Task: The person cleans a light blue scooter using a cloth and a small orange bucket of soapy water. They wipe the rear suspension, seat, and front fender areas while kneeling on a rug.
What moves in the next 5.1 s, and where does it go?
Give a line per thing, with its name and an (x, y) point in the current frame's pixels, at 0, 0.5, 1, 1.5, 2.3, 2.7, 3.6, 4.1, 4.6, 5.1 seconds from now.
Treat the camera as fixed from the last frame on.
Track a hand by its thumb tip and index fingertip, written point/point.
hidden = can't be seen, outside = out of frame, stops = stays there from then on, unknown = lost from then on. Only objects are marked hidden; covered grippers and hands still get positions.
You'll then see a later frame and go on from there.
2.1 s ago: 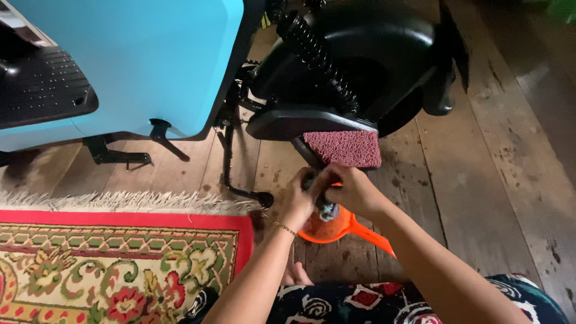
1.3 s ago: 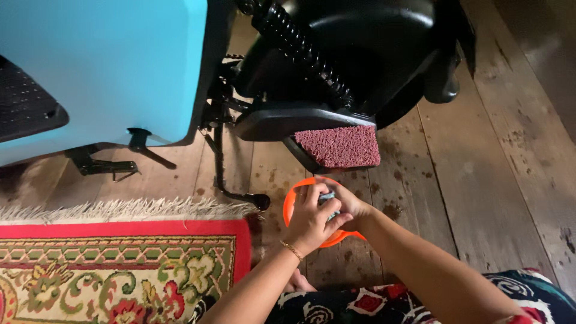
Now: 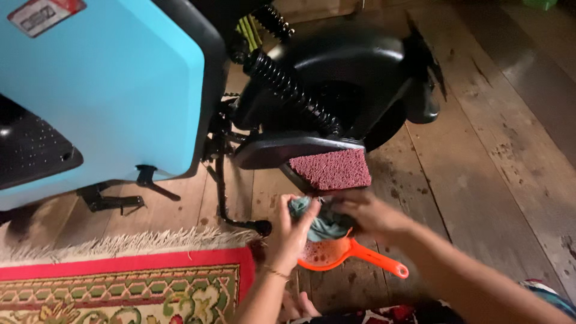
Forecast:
grey-blue cloth: (319, 221) (320, 131) (311, 112) (306, 124) (315, 113) (311, 118) (336, 124) (317, 126) (304, 186) (311, 245)
left hand: (312, 203)/(303, 207) (296, 141)/(300, 130) (286, 128)/(289, 122) (291, 139)/(292, 122) (307, 144)/(308, 136) (291, 129)/(288, 128) (314, 145)/(315, 142) (296, 139)/(297, 151) (291, 198)/(293, 178) (294, 241)/(299, 224)
right hand: (344, 209)/(334, 204) (332, 110)/(332, 96) (317, 90)/(315, 75) (310, 88)/(300, 73) (338, 99)/(327, 86) (324, 115)/(316, 108) (358, 128)/(345, 124) (330, 108)/(323, 105) (325, 217)/(320, 203) (328, 246)/(307, 235)

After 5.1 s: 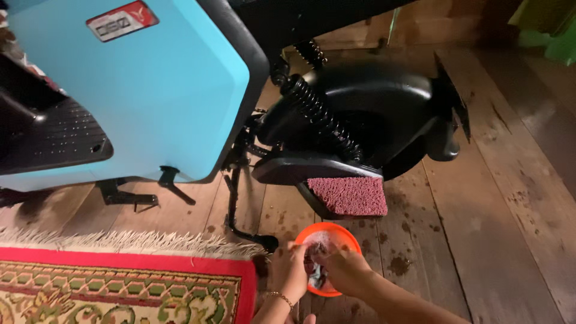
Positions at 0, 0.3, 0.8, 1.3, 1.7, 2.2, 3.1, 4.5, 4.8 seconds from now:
grey-blue cloth: (316, 266) (316, 257) (319, 257) (322, 250) (321, 268) (319, 257) (314, 243) hidden hidden
left hand: (301, 260)/(307, 244) (299, 268)/(298, 250) (300, 264)/(300, 242) (302, 262)/(300, 244) (298, 263)/(297, 246) (300, 254)/(302, 242) (318, 238)/(309, 232) (338, 240)/(329, 242) (334, 235)/(328, 240)
right hand: (333, 269)/(313, 255) (318, 272)/(316, 260) (330, 253)/(321, 253) (331, 247)/(322, 240) (328, 269)/(323, 268) (331, 261)/(313, 245) (344, 243)/(337, 227) (321, 255)/(315, 257) (324, 251)/(319, 258)

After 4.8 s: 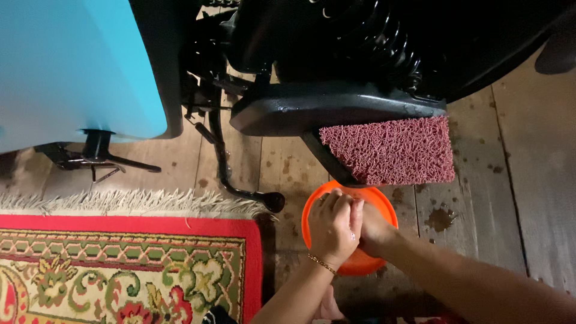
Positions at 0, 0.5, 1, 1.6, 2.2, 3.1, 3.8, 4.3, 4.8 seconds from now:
grey-blue cloth: hidden (354, 226) outside outside outside hidden outside outside (456, 74)
left hand: (360, 200)/(352, 206) (358, 238)/(354, 224) (312, 118)/(307, 90) (281, 43)/(252, 20) (276, 57)/(263, 56) (288, 44)/(272, 1) (295, 41)/outside (291, 46)/outside (287, 38)/(276, 13)
right hand: (343, 204)/(337, 212) (368, 203)/(341, 232) outside outside outside outside outside outside (444, 112)/(435, 84)

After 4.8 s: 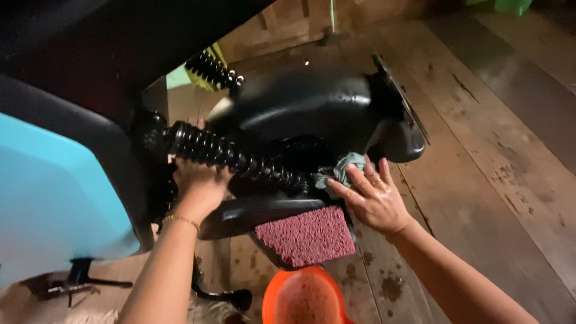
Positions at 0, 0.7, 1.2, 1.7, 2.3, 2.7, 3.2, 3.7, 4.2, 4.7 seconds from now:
grey-blue cloth: (344, 173) (288, 74) (265, 85) (241, 97) (225, 129) (188, 171) (25, 22) outside outside outside
left hand: (229, 166)/(221, 152) (236, 167)/(213, 136) (191, 161)/(187, 142) (227, 120)/(227, 82) (227, 167)/(221, 173) (188, 185)/(172, 160) (131, 59)/outside (229, 33)/outside (81, 73)/outside outside
right hand: (348, 197)/(331, 181) (267, 56)/(269, 35) (225, 119)/(209, 118) (283, 95)/(284, 71) (286, 96)/(284, 71) (286, 93)/(283, 68) (301, 128)/(290, 97) (297, 149)/(286, 122) (312, 156)/(299, 126) (269, 180)/(257, 157)

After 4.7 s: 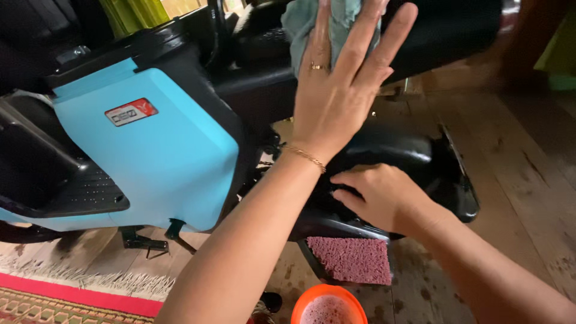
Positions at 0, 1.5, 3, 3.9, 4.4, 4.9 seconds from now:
grey-blue cloth: (326, 31) (247, 64) (321, 156) (328, 137) (414, 139) (408, 181)
left hand: (373, 74)/(387, 35) (227, 80)/(211, 30) (253, 148)/(232, 110) (308, 186)/(279, 154) (300, 178)/(302, 157) (301, 171)/(300, 153)
right hand: (340, 196)/(334, 178) (238, 105)/(224, 75) (314, 186)/(315, 153) (325, 160)/(328, 136) (425, 128)/(418, 121) (396, 195)/(414, 173)

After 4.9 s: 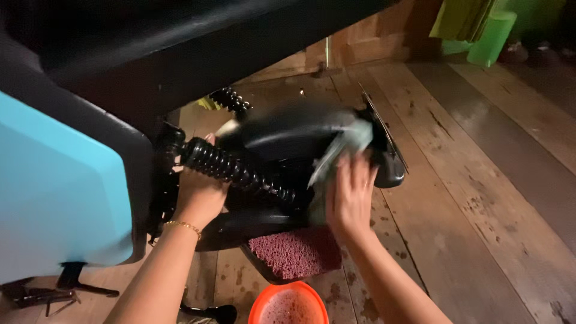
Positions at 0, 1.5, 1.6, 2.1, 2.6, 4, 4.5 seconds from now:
grey-blue cloth: (340, 160) (371, 223) (363, 228) (278, 320) outside (303, 301) (306, 317)
small orange bucket with long handle: (289, 308) (289, 308) (289, 308) (289, 308) (291, 311) (292, 313) (313, 316)
left hand: (227, 169)/(221, 149) (226, 195)/(205, 170) (230, 230)/(214, 206) outside/(257, 302) outside/(283, 320) (291, 299)/(284, 290) (299, 306)/(305, 304)
right hand: (331, 176)/(344, 151) (386, 204)/(381, 213) (386, 206)/(379, 227) (292, 321)/(286, 308) (319, 320)/outside (324, 304)/(333, 295) (334, 295)/(332, 287)

